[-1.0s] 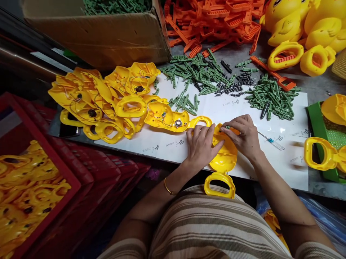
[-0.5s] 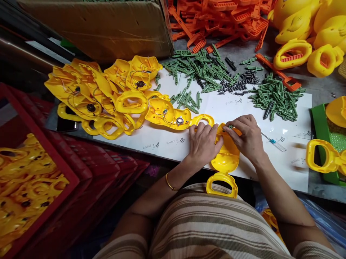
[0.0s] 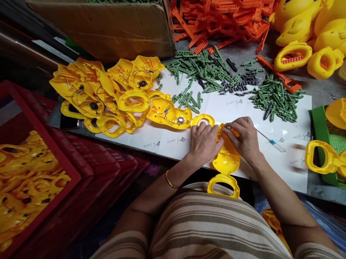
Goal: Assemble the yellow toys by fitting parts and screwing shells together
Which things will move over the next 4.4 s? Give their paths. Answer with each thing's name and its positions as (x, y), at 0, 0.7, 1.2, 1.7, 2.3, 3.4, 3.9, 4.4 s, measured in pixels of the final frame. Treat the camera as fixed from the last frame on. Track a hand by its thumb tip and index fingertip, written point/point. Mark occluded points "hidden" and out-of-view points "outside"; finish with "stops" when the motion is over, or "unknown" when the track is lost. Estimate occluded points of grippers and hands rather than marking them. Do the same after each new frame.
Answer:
small green plastic pin: hidden hidden (197, 103) (245, 116) (240, 131) (236, 133) (237, 137) (234, 134)
left hand: (220, 136)/(217, 131) (230, 136)/(229, 129) (226, 134)/(226, 131) (227, 133)/(230, 127) (228, 132)/(230, 126) (229, 133)/(230, 130) (227, 136)/(228, 131) (224, 135)/(226, 129)
right hand: (223, 128)/(222, 128) (231, 136)/(230, 120) (203, 103)/(196, 105) (247, 109)/(247, 111) (240, 131)/(239, 131) (237, 135)/(234, 134) (242, 139)/(242, 125) (254, 121)/(250, 120)

